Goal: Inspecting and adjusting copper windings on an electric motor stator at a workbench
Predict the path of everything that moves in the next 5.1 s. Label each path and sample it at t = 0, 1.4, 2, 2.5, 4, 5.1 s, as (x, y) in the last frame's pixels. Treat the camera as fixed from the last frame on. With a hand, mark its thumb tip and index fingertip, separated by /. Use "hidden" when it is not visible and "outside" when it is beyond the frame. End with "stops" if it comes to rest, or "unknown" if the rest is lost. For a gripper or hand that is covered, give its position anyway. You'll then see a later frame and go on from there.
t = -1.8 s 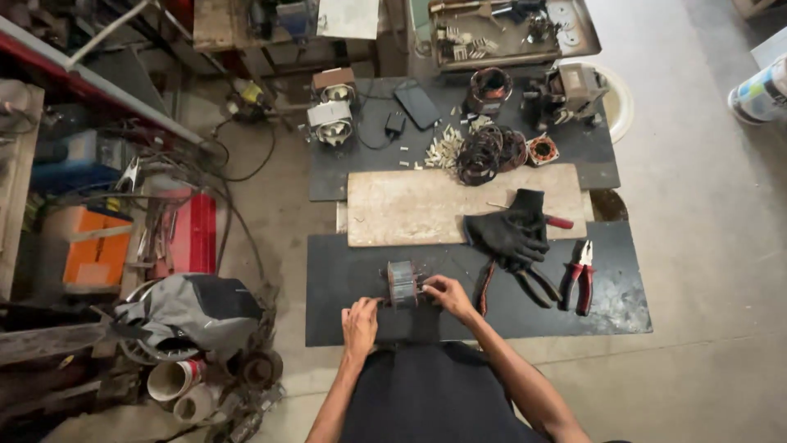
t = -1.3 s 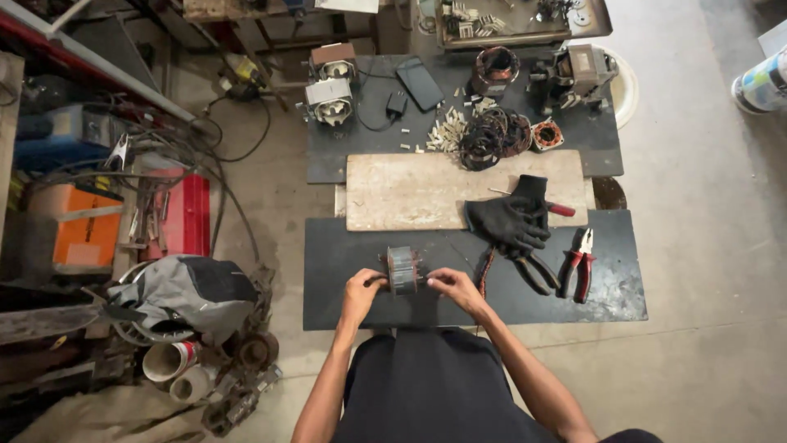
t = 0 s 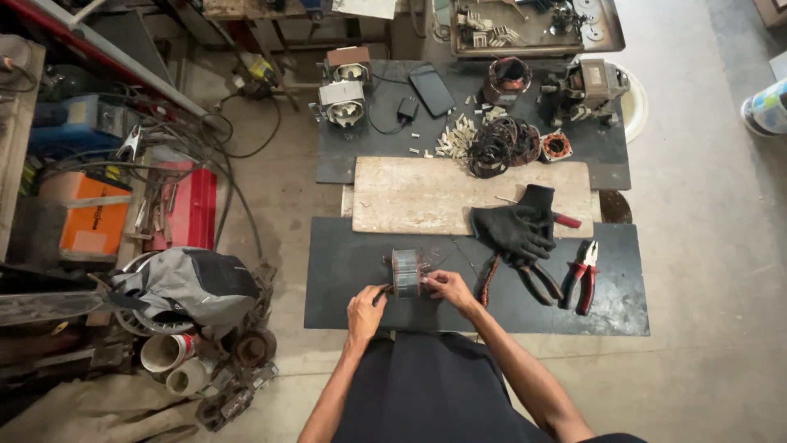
small dark hand tool: (380, 294) (373, 282) (384, 272) (380, 295) (382, 292) (375, 291)
left hand: (385, 294)/(388, 287) (386, 283)/(388, 277) (401, 274)/(398, 271) (391, 299)/(389, 282) (393, 296)/(392, 283) (388, 294)/(386, 288)

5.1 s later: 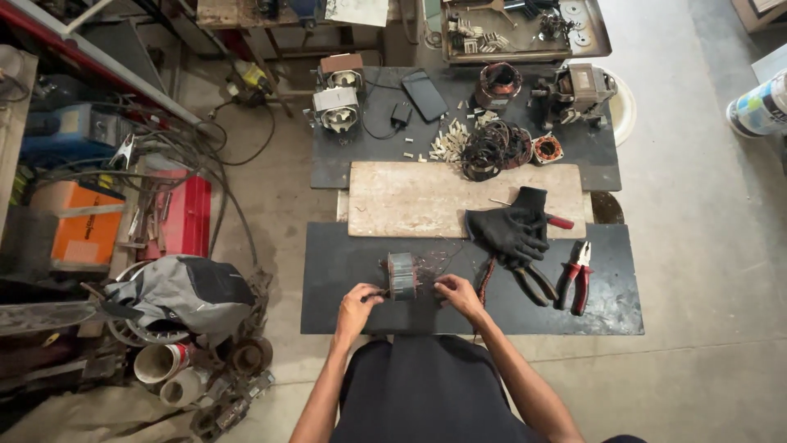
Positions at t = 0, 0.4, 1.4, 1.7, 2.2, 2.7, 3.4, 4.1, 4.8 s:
small dark hand tool: (373, 295) (373, 297) (383, 278) (365, 294) (375, 300) (370, 285) (365, 278) (376, 298) (372, 298)
left hand: (385, 298)/(383, 292) (384, 296)/(383, 293) (395, 278)/(396, 272) (375, 291)/(376, 281) (381, 300)/(383, 294) (383, 284)/(384, 279) (376, 279)/(375, 271) (388, 301)/(388, 288) (380, 299)/(380, 290)
right hand: (432, 286)/(435, 281) (434, 287)/(436, 284) (428, 291)/(429, 285) (431, 280)/(433, 275) (417, 280)/(417, 274) (432, 287)/(433, 283) (424, 295)/(429, 292) (432, 290)/(437, 286) (425, 292)/(436, 291)

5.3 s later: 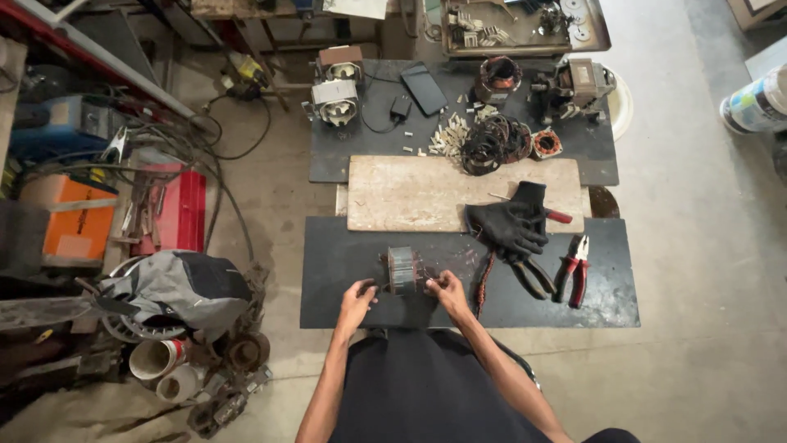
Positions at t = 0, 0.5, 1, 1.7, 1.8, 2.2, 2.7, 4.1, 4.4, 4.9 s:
small dark hand tool: (365, 289) (352, 284) (337, 285) (377, 296) (377, 295) (378, 295) (371, 303) (369, 286) (374, 279) (377, 296)
left hand: (373, 289)/(373, 282) (360, 283)/(360, 275) (346, 283)/(348, 275) (391, 298)/(389, 285) (387, 298)/(388, 286) (384, 294)/(386, 290) (383, 298)/(381, 296) (383, 288)/(386, 282) (389, 279)/(388, 273) (386, 298)/(387, 282)
right hand: (425, 282)/(436, 282) (425, 284)/(436, 285) (423, 288)/(433, 288) (418, 282)/(425, 277) (416, 282)/(422, 278) (419, 281)/(421, 275) (429, 291)/(432, 286) (422, 290)/(425, 282) (423, 292)/(426, 289) (420, 278)/(421, 271)

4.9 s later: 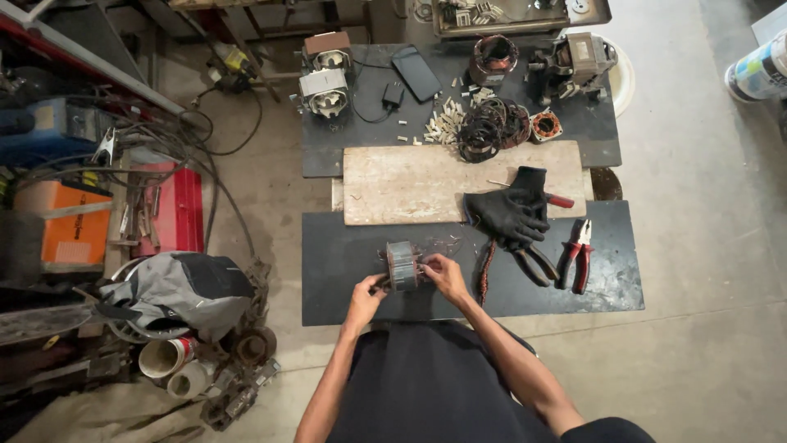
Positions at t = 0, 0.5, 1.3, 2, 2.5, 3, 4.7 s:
twisted copper wire bundle: (484, 271) (484, 271) (484, 271) (489, 267) (538, 293) outside hidden
left hand: (387, 288)/(387, 272) (384, 289)/(382, 283) (380, 285)/(381, 279) (379, 273)/(381, 267) (379, 267)/(378, 261) (436, 257)/(434, 236) (749, 353)/(724, 361)
right hand: (421, 266)/(422, 259) (414, 265)/(410, 257) (412, 265)/(411, 260) (481, 283)/(487, 281) (534, 307)/(531, 303) outside outside

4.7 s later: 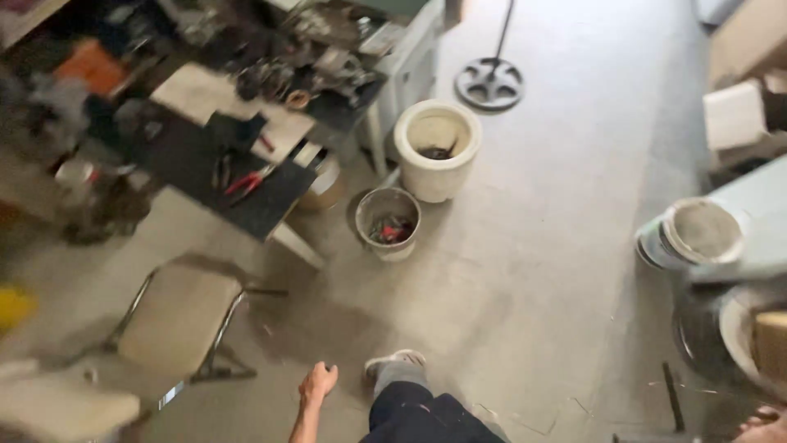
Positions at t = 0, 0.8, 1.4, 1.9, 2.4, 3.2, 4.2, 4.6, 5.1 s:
twisted copper wire bundle: hidden (552, 375) (725, 388) outside outside outside outside outside outside
left hand: (336, 366)/(325, 369) outside outside outside outside outside outside outside outside
right hand: outside/(776, 349) (556, 405)/(554, 409) (742, 428)/(732, 425) outside outside outside outside outside outside

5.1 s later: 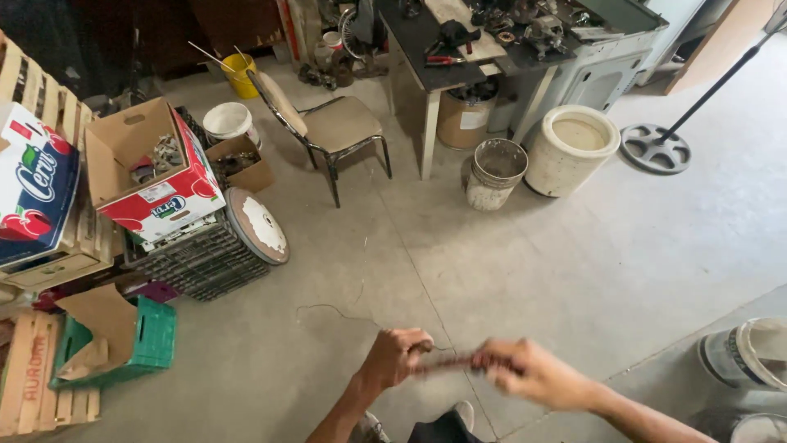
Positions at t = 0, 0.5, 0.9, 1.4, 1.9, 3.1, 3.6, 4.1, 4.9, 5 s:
twisted copper wire bundle: (461, 362) (463, 289) (455, 290) (467, 325) (472, 364) (333, 327) (397, 330) (484, 287) (508, 269) (505, 328)
left hand: (425, 348)/(430, 357) (430, 360)/(424, 368) (427, 361)/(427, 374) (421, 355)/(424, 362) (392, 362)/(394, 371) outside (341, 442)/(361, 430) (413, 369)/(423, 372) (440, 385)/(445, 388) (423, 380)/(435, 389)
right hand: (486, 369)/(481, 370) (484, 319)/(486, 311) (472, 320)/(474, 309) (488, 339)/(484, 327) (493, 365)/(494, 359) (357, 329)/(357, 343) (413, 340)/(416, 331) (503, 308)/(477, 309) (519, 298)/(513, 289) (518, 337)/(511, 330)

